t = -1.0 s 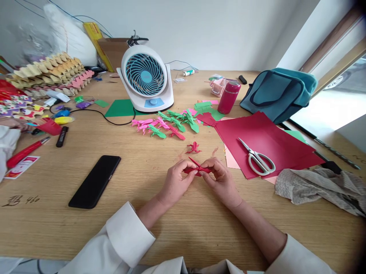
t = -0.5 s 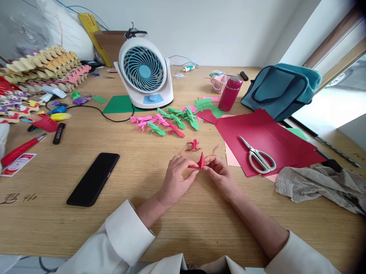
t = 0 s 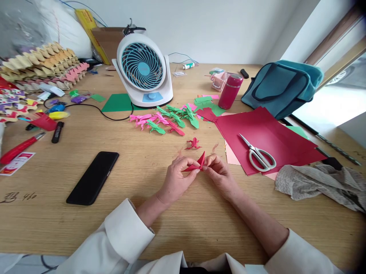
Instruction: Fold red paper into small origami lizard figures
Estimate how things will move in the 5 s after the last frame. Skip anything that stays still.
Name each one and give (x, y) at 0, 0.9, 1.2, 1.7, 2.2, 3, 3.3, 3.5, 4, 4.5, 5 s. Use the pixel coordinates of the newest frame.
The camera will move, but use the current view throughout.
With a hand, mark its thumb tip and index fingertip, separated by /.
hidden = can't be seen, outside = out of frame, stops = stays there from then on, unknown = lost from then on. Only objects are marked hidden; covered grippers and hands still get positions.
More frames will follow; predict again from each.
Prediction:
left hand: (197, 169)/(198, 169) (197, 168)/(199, 168) (196, 167)/(198, 169) (196, 166)/(198, 168) (195, 166)/(197, 164) (199, 172)/(204, 163) (199, 173)/(205, 162) (198, 171)/(203, 163) (197, 169)/(198, 168) (197, 169)/(198, 171) (196, 169)/(197, 174)
right hand: (203, 167)/(207, 166) (201, 168)/(204, 164) (201, 167)/(203, 164) (198, 169)/(198, 166) (201, 167)/(200, 167) (207, 160)/(206, 161) (208, 160)/(206, 160) (207, 160)/(206, 160) (205, 164)/(204, 164) (201, 168)/(201, 171) (201, 169)/(201, 173)

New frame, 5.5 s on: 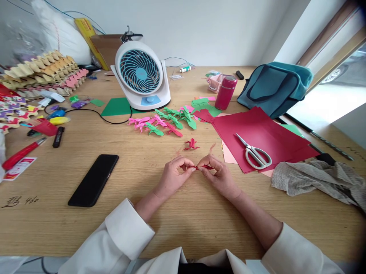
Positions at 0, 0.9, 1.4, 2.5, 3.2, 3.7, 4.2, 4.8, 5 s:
partly folded red origami paper: (197, 167) (197, 166) (196, 165) (198, 166) (197, 163) (196, 168) (197, 166) (199, 161) (202, 159)
right hand: (201, 167)/(199, 170) (201, 166)/(200, 167) (202, 165)/(202, 166) (202, 165)/(201, 165) (203, 164)/(202, 161) (201, 168)/(200, 171) (205, 163)/(205, 166) (205, 157)/(203, 167) (204, 159)/(205, 167)

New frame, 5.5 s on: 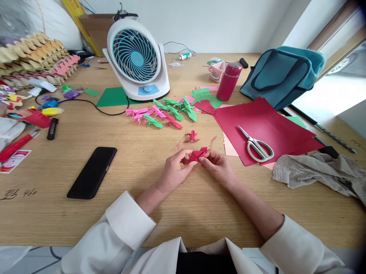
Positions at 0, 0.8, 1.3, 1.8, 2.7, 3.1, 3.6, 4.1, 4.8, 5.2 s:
partly folded red origami paper: (197, 155) (197, 158) (198, 158) (196, 159) (201, 162) (195, 167) (195, 172) (193, 173) (194, 174) (198, 173)
left hand: (195, 162)/(195, 155) (192, 158)/(199, 149) (198, 166)/(198, 149) (195, 165)/(199, 155) (193, 167)/(200, 169) (191, 154)/(202, 159) (199, 162)/(204, 165) (203, 165)/(207, 165) (202, 165)/(206, 166) (201, 166)/(204, 168)
right hand: (199, 158)/(201, 161) (203, 157)/(202, 152) (202, 156)/(202, 154) (202, 156)/(203, 159) (207, 152)/(208, 156) (203, 158)/(204, 160) (200, 162)/(201, 163) stops

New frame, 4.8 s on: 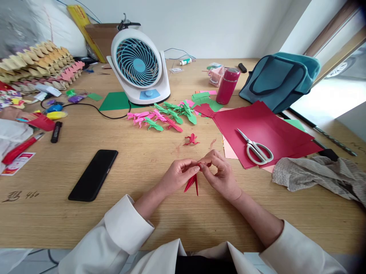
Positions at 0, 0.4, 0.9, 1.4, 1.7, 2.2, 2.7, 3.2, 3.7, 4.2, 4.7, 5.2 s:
partly folded red origami paper: (194, 177) (197, 176) (195, 176) (196, 175) (198, 166) (195, 163) (195, 165) (198, 164) (200, 168) stops
left hand: (201, 168)/(206, 168) (200, 168)/(203, 171) (199, 167)/(202, 169) (199, 168)/(203, 167) (199, 170)/(203, 158) (193, 164)/(200, 156) (194, 164)/(200, 156) (196, 164)/(202, 157) (198, 167)/(205, 162) (198, 166)/(205, 163) stops
right hand: (201, 165)/(199, 167) (202, 164)/(201, 168) (199, 166)/(199, 166) (202, 163)/(202, 167) (206, 161)/(205, 163) (205, 164)/(202, 165) (204, 166)/(202, 167) (205, 163)/(200, 158) (202, 166)/(199, 167) (204, 165)/(201, 167) (203, 166)/(197, 166) (205, 165)/(202, 167)

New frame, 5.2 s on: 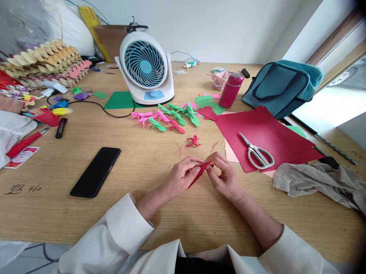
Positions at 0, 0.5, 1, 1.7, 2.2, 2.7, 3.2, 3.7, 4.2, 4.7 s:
left hand: (200, 168)/(208, 167) (202, 169)/(209, 168) (203, 169)/(210, 166) (201, 168)/(207, 167) (202, 172)/(206, 163) (198, 166)/(198, 166) (195, 165)/(197, 167) (197, 165)/(199, 168) (197, 165)/(200, 166) (196, 168)/(202, 165)
right hand: (207, 166)/(204, 169) (206, 167)/(203, 167) (207, 165)/(202, 166) (203, 168)/(201, 167) (205, 166)/(203, 166) (200, 173)/(199, 170) (199, 169)/(199, 165) stops

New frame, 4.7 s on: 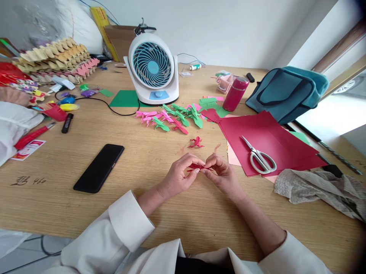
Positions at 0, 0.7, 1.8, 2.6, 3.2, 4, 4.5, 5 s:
left hand: (199, 169)/(205, 167) (199, 168)/(202, 169) (199, 170)/(204, 169) (196, 166)/(199, 165) (198, 168)/(200, 169) (198, 166)/(199, 169) (196, 165)/(196, 169) (194, 164)/(194, 169)
right hand: (203, 170)/(206, 170) (206, 171)/(208, 171) (205, 165)/(206, 168) (207, 164)/(207, 166) (203, 168)/(204, 171) (204, 168)/(203, 171) (206, 165)/(206, 169) (211, 162)/(210, 160)

